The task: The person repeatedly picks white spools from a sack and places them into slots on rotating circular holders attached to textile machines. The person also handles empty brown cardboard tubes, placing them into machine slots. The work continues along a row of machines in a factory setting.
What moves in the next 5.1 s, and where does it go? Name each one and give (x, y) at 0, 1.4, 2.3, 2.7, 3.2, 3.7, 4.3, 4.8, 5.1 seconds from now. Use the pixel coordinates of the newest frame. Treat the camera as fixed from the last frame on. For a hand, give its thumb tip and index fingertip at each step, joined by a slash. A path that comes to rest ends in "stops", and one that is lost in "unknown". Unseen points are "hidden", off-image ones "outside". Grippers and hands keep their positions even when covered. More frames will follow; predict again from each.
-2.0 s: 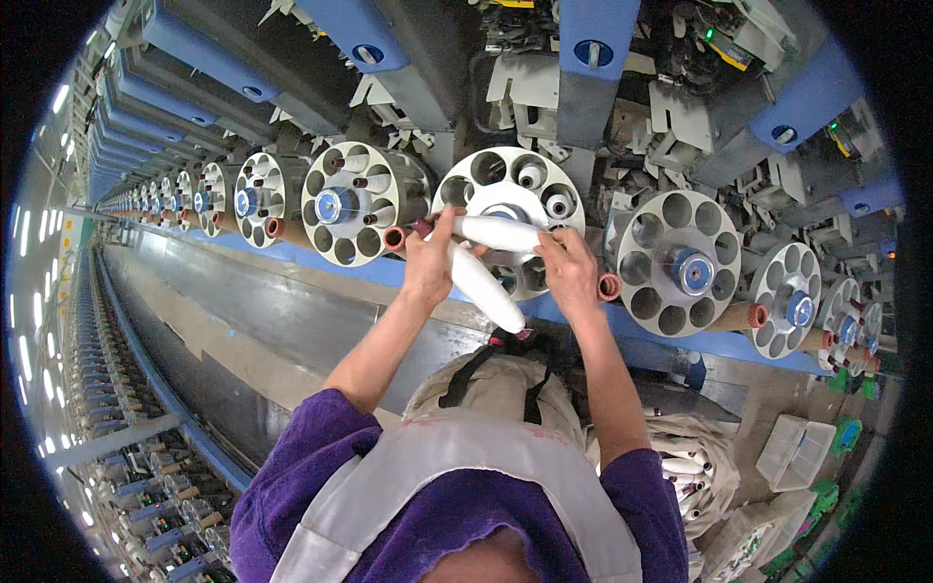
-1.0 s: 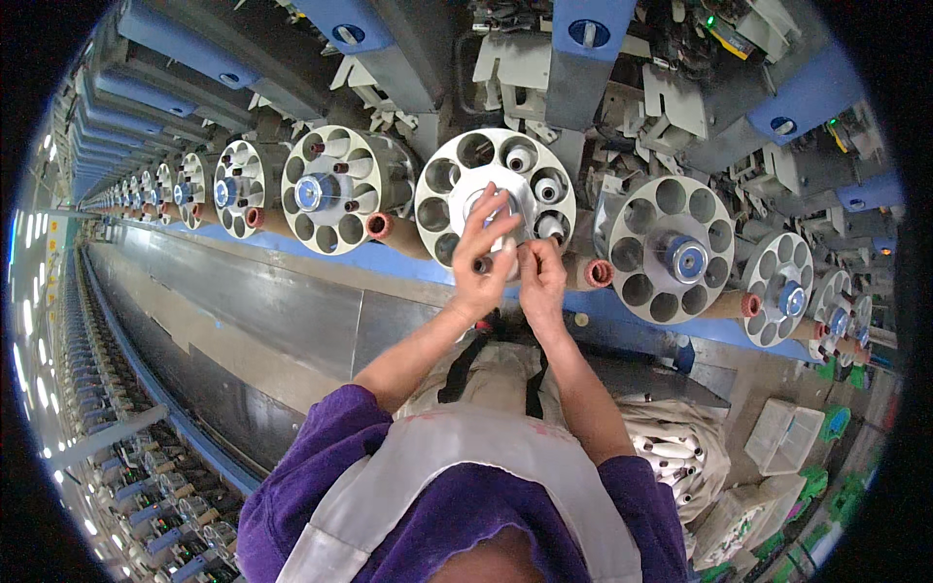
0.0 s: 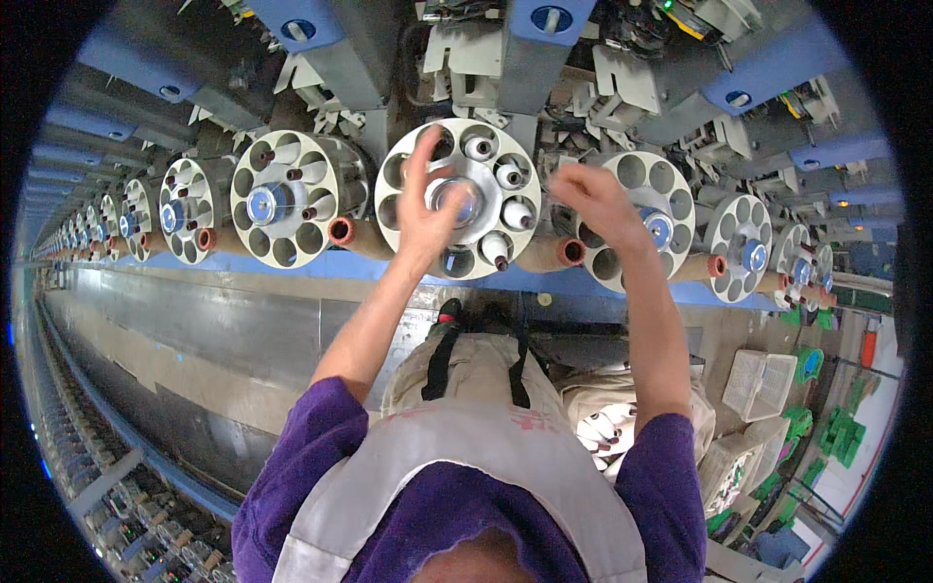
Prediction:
beige sack of white spools: (612, 423) (612, 423) (612, 423) (638, 429) (664, 434) stops
bunch of white yarn spools: hidden hidden hidden hidden hidden hidden (679, 359) (683, 455) (703, 420)
left hand: (465, 187)/(449, 145) (533, 258)/(546, 245) (646, 335)/(667, 314) (657, 384)/(663, 366) (676, 349)/(687, 333) (637, 389)/(643, 370) (649, 395)/(652, 399) (701, 455)/(698, 449) (717, 414)/(723, 399)
right hand: (535, 185)/(538, 191) (592, 152)/(595, 142) (616, 461)/(631, 471) (640, 483)/(638, 478) (666, 485)/(668, 491) (613, 440)/(610, 439) (614, 429)/(615, 428) (676, 499)/(672, 478) (701, 425)/(709, 401)

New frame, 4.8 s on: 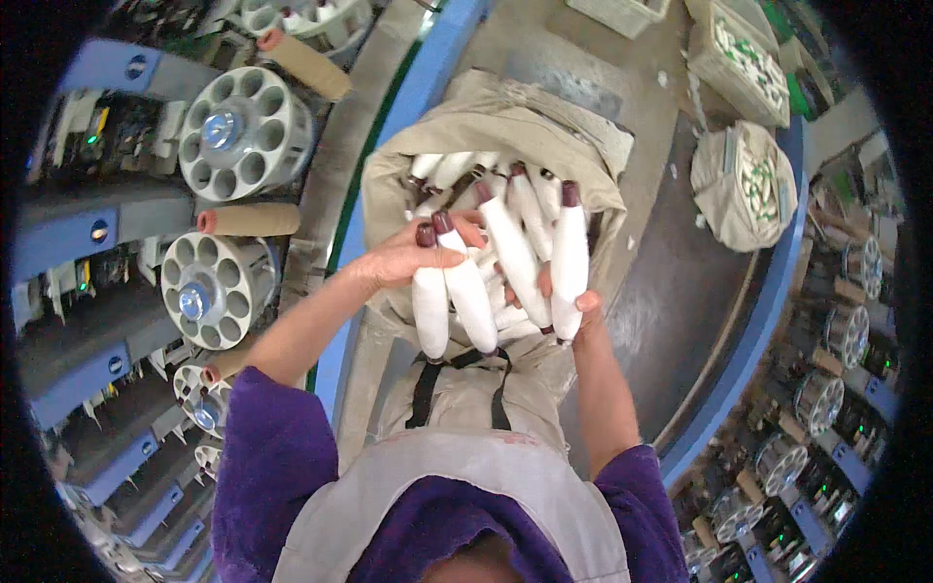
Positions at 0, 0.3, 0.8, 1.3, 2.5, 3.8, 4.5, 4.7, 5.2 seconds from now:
bunch of white yarn spools: (466, 284) (341, 295) (218, 362) (183, 336) (198, 308) (182, 312) (240, 303) (244, 311) (249, 309)
left hand: (468, 260)/(478, 245) (296, 305)/(299, 269) (219, 391)/(194, 355) (185, 352)/(179, 347) (186, 313)/(179, 311) (161, 323)/(164, 322) (242, 326)/(231, 324) (252, 353)/(238, 352) (258, 337)/(238, 320)
right hand: (577, 304)/(538, 290) (404, 252)/(399, 206) (208, 293)/(202, 290) (157, 283)/(160, 287) (197, 260)/(201, 261) (100, 295)/(105, 297) (119, 237)/(123, 229) (141, 263)/(141, 253) (230, 306)/(227, 305)

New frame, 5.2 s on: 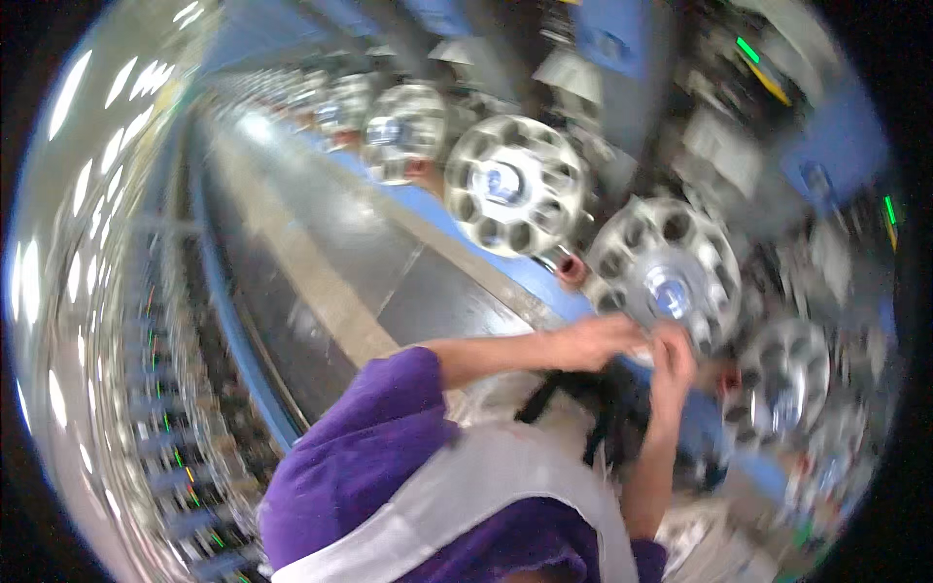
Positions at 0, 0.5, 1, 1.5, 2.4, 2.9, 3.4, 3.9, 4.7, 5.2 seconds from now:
bunch of white yarn spools: (639, 347) (657, 350) (645, 345) hidden hidden hidden hidden hidden hidden hidden
bunch of white yarn spools: hidden hidden hidden hidden (671, 581) (638, 560) outside (738, 519) (824, 452) (815, 439)
left hand: (604, 349)/(636, 345) (630, 348)/(647, 340) (636, 349)/(646, 318) (647, 261)/(661, 255) (704, 529)/(700, 527) (641, 537)/(649, 522) (709, 574)/(707, 571) (722, 459)/(750, 421) (792, 415)/(789, 406) (791, 401)/(796, 393)
right hand: (654, 341)/(657, 336) (657, 358)/(663, 328) (663, 336)/(666, 340) (651, 324)/(673, 319) outside (613, 552)/(617, 556) outside/(686, 565) (745, 487)/(750, 466) (833, 390)/(828, 384) (829, 370)/(821, 373)

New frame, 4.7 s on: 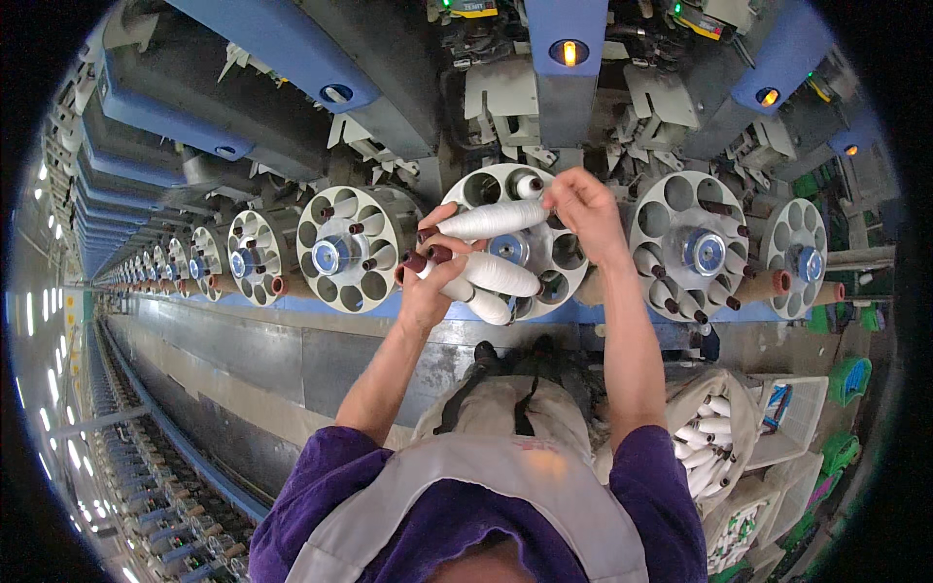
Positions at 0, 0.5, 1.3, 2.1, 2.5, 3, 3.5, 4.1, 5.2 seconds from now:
bunch of white yarn spools: (485, 262) (499, 257) (517, 274) (507, 300) (546, 295) hidden hidden hidden hidden
left hand: (461, 260)/(462, 254) (483, 247)/(483, 235) (511, 247)/(508, 233) (510, 277)/(506, 273) (451, 232)/(457, 238) (502, 256)/(499, 248) (495, 237)/(492, 225) (634, 499)/(647, 494) (688, 458)/(680, 451)
right hand: (552, 192)/(542, 193) (545, 180)/(538, 191) (570, 246)/(571, 249) (587, 281)/(572, 290) (564, 240)/(551, 256) (551, 53)/(565, 54) (540, 100)/(549, 89) (594, 526)/(599, 523) (725, 531)/(728, 527)

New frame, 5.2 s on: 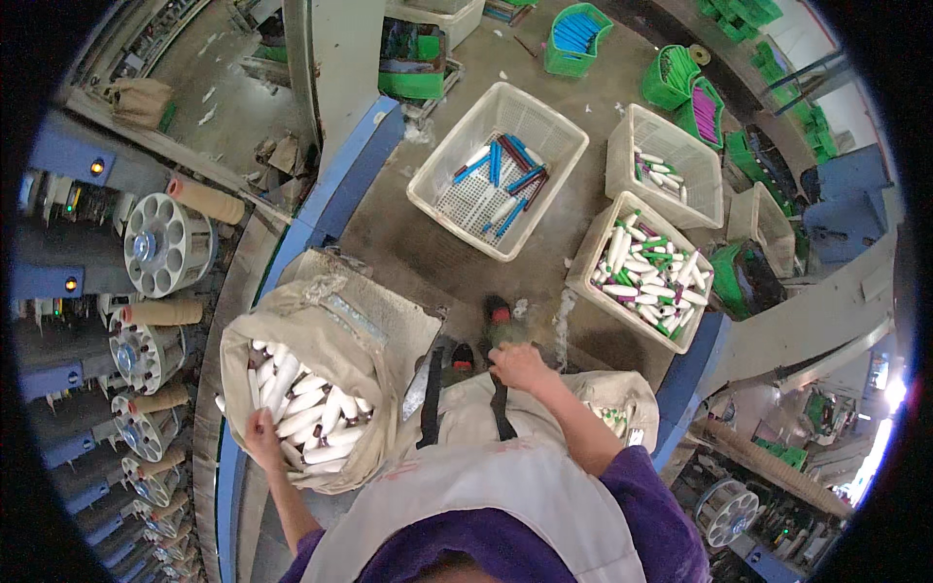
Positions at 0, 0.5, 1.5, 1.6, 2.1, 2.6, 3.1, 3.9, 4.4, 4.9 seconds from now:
white yarn spool: (277, 391) (336, 199) (137, 228) (134, 226) (142, 214) (142, 214) (142, 214) hidden hidden hidden
brown cardboard tube: (163, 312) (163, 312) (163, 312) (163, 312) (163, 312) (163, 312) (157, 292) (104, 346) (94, 347) (78, 410)
left hand: (266, 412)/(264, 412) (273, 224)/(274, 215) (131, 240)/(134, 253) (131, 226)/(128, 240) (187, 318)/(188, 323) (212, 328)/(214, 334) (211, 271)/(194, 285) (112, 337)/(120, 333) (110, 311)/(103, 305) (84, 373)/(80, 396)
right hand: (492, 372)/(496, 361) (483, 208)/(479, 203) (168, 206)/(172, 206) (161, 208)/(165, 208) (166, 237)/(161, 233) (120, 150)/(127, 143) (154, 298)/(147, 293) (111, 290)/(114, 284) (97, 279)/(102, 282) (64, 312)/(64, 313)

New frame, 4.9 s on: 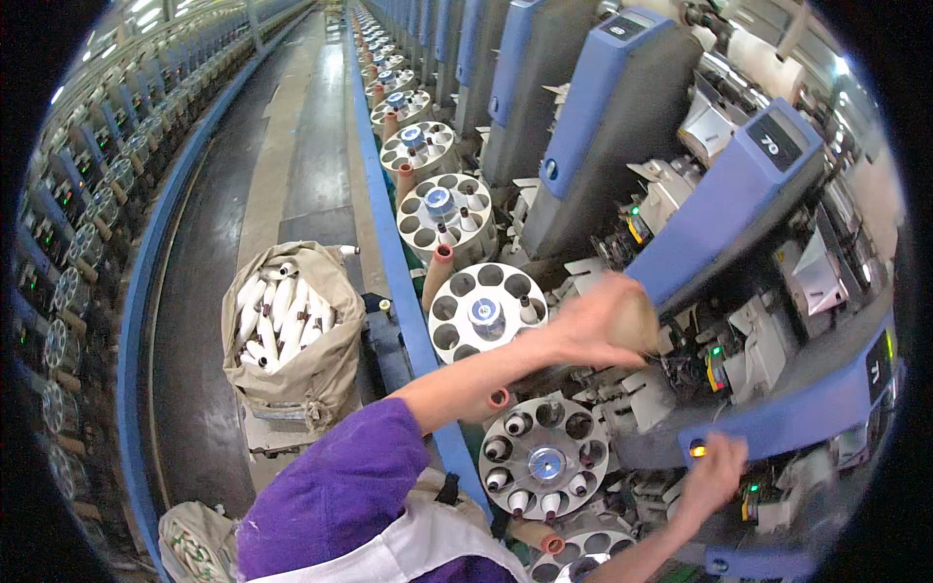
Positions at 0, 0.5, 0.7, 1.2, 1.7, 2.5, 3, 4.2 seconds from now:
brown cardboard tube: (620, 328) (729, 367) (795, 318) (850, 202) (865, 195) hidden hidden hidden
left hand: (636, 356)/(638, 286) (690, 368)/(708, 332) (779, 320)/(776, 276) (861, 249)/(873, 201) (872, 251)/(878, 229) (530, 419)/(527, 418) (479, 521)/(475, 519) outside
right hand: (713, 435)/(714, 428) (794, 326)/(804, 314) (875, 268)/(883, 275) unknown

